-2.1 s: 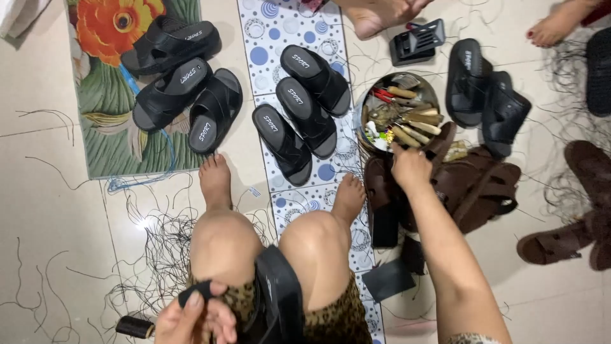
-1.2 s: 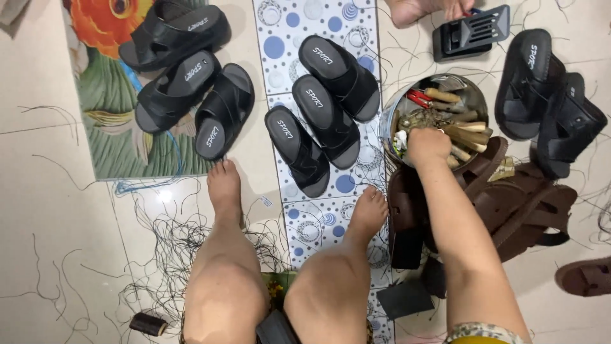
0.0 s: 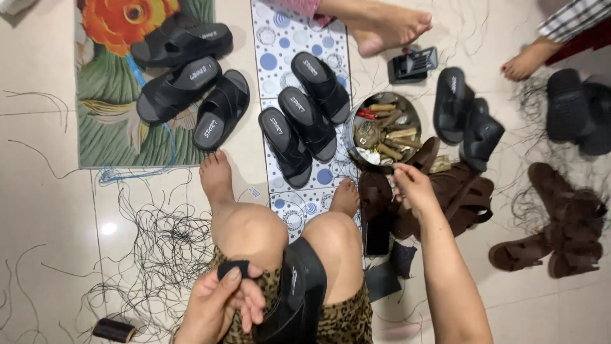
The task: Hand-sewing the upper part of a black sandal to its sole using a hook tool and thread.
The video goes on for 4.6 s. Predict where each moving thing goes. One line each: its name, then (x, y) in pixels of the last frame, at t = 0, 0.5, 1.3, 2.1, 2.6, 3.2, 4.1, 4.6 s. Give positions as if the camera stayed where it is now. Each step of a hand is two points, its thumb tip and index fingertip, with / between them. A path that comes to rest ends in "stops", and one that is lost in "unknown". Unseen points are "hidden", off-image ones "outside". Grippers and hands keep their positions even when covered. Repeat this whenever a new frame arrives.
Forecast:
black sandal: (296, 291) (296, 291) (291, 297) (293, 299) (291, 299) (289, 302) (283, 307) (284, 305)
wooden-handled hook tool: (401, 189) (385, 236) (355, 278) (344, 270) (343, 265) (339, 269) (325, 276) (328, 279)
black sewing thread strand: hidden hidden hidden hidden hidden hidden (287, 277) (299, 283)
left hand: (235, 271)/(257, 271) (244, 285)/(245, 263) (296, 296)/(276, 227) (304, 295)/(298, 232) (306, 300)/(286, 258) (303, 302)/(285, 260) (284, 308)/(274, 312) (293, 336)/(274, 336)
right hand: (398, 173)/(394, 166) (391, 217)/(373, 203) (351, 286)/(323, 272) (350, 285)/(319, 265) (343, 276)/(325, 270) (338, 273)/(315, 267) (327, 282)/(320, 266) (331, 283)/(319, 266)

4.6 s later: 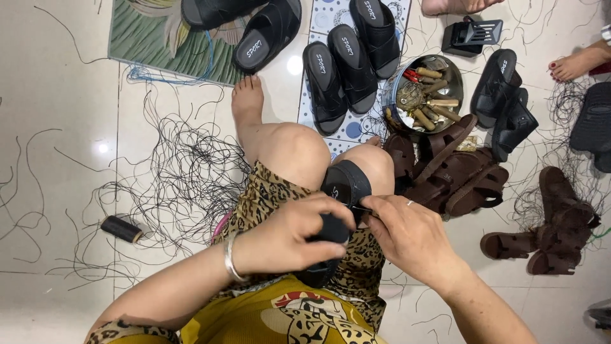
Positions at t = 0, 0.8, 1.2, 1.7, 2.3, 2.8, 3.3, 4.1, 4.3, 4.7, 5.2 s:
wooden-handled hook tool: (372, 213) (403, 229) (405, 229) (372, 234) (494, 225) (394, 238) (436, 222) (401, 227) (392, 219) (380, 215) (376, 217)
black sewing thread strand: (353, 206) (381, 209) (369, 219) (347, 224) (317, 197) (296, 178) (281, 180) hidden hidden hidden hidden
left hand: (339, 253)/(320, 250) (343, 211)/(331, 211) (321, 177)/(321, 170) (345, 223)/(354, 197) (307, 228)/(316, 232) (239, 99)/(265, 131) (190, 138)/(188, 158) (347, 198)/(343, 184) (349, 198)/(339, 184) (357, 194)/(327, 182) (348, 239)/(358, 229)
right hand: (372, 219)/(368, 198) (398, 231)/(386, 215) (382, 237)/(384, 209) (350, 231)/(347, 213) (486, 197)/(500, 184) (412, 199)/(398, 220) (428, 231)/(423, 193) (400, 244)/(375, 212) (393, 230)/(374, 216) (375, 219)/(376, 202) (379, 220)/(379, 200)

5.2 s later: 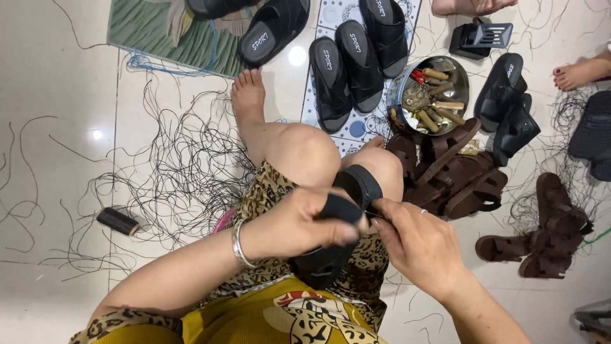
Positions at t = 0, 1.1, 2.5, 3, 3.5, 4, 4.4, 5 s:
wooden-handled hook tool: (378, 217) (412, 240) hidden (397, 248) (439, 241) (407, 224) (408, 220) (381, 213)
black sewing thread strand: hidden hidden (393, 211) (298, 185) (396, 181) hidden hidden hidden
left hand: (352, 239)/(362, 229) (342, 203)/(350, 183) (307, 206)/(336, 202) (231, 104)/(264, 130) (218, 150)/(218, 161) (334, 182)/(328, 177) (351, 197)/(347, 187) (348, 222)/(335, 217)
right hand: (381, 220)/(383, 200) (398, 231)/(392, 228) (420, 218)/(434, 190) (421, 208)/(406, 232) (440, 244)/(459, 188) (405, 242)/(380, 213) (404, 235)/(380, 204) (383, 220)/(385, 204)

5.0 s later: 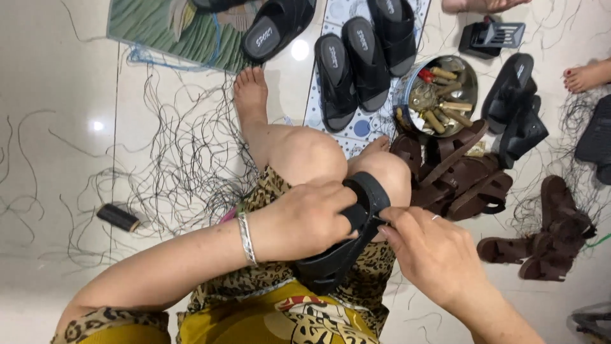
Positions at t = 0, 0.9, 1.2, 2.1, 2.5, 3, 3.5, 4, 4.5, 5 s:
wooden-handled hook tool: (386, 223) (434, 239) (406, 226) (497, 236) (436, 239) (410, 228) (380, 224) (372, 224) (373, 225) (440, 259)
black sewing thread strand: hidden hidden (356, 213) (320, 194) (305, 186) (278, 188) (256, 191) (305, 198) (342, 217) (383, 233)
left hand: (352, 233)/(339, 226) (352, 218)/(349, 209) (346, 230)/(343, 225) (342, 205)/(334, 206) (273, 155)/(256, 169) (341, 238)/(330, 241) (163, 169)/(141, 182) (290, 200)/(283, 203) (332, 221)/(338, 214) (325, 221)/(325, 208)
right hand: (388, 229)/(391, 213) (431, 251)/(416, 222) (401, 236)/(384, 216) (489, 241)/(470, 214) (426, 249)/(415, 225) (407, 245)/(382, 216) (380, 233)/(385, 219) (372, 233)/(374, 215) (372, 228)/(377, 212) (417, 269)/(413, 229)

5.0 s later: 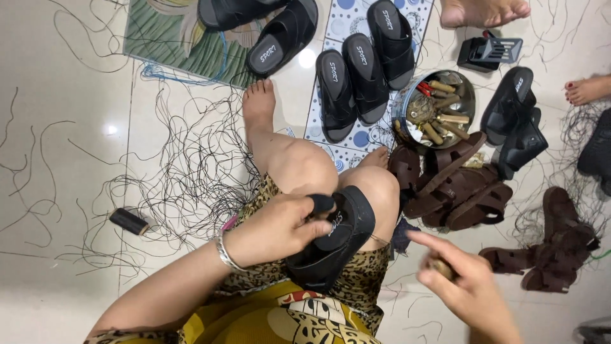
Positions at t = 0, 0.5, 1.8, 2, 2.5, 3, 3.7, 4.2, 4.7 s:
black sandal: (331, 242) (329, 243) (329, 243) (329, 243) (329, 243) (329, 243) (340, 246) (377, 239) (356, 215)
wooden-handled hook tool: (439, 267) (416, 252) (572, 248) (522, 253) (388, 264) (435, 248) (388, 227) (429, 260) (396, 233)
black sewing thread strand: (382, 240) (382, 233) (385, 233) (387, 233) (297, 195) (300, 195) hidden hidden hidden
left hand: (324, 227)/(324, 215) (270, 193)/(290, 159) (284, 246)/(253, 251) (294, 214)/(315, 214) (231, 112)/(251, 140) (222, 117)/(239, 153) (346, 231)/(317, 235) outside unknown
right hand: (417, 276)/(412, 236) (395, 247)/(392, 239) (566, 225)/(569, 225) (453, 229)/(465, 209) (409, 234)/(401, 255) (426, 239)/(414, 239) (357, 221)/(372, 178) (403, 234)/(429, 213) (371, 219)/(395, 189)

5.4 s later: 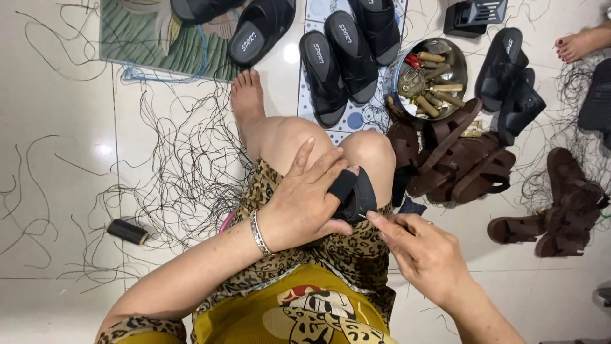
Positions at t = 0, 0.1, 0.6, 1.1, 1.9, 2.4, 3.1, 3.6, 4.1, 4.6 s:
wooden-handled hook tool: (401, 226) (401, 227) (397, 219) (387, 218) (372, 222) (435, 250) (417, 243) (396, 253) (535, 226) (416, 253)
black sewing thread strand: hidden hidden hidden hidden (343, 213) (383, 222) (378, 219) (358, 242) (450, 213) (295, 197)
left hand: (349, 234)/(348, 176) (348, 233)/(352, 172) (345, 232)/(352, 170) (346, 233)/(345, 176) (335, 224)/(326, 224) (335, 219)/(345, 203) (328, 212)/(333, 187) (346, 249)/(354, 223) (292, 246)/(258, 259) (184, 123)/(219, 140)
right hand: (390, 238)/(372, 215) (391, 238)/(373, 215) (387, 223)/(372, 211) (376, 220)/(370, 213) (376, 225)/(376, 206) (415, 256)/(406, 231) (399, 232)/(392, 229) (371, 245)/(358, 238) (548, 200)/(554, 202) (393, 247)/(384, 247)

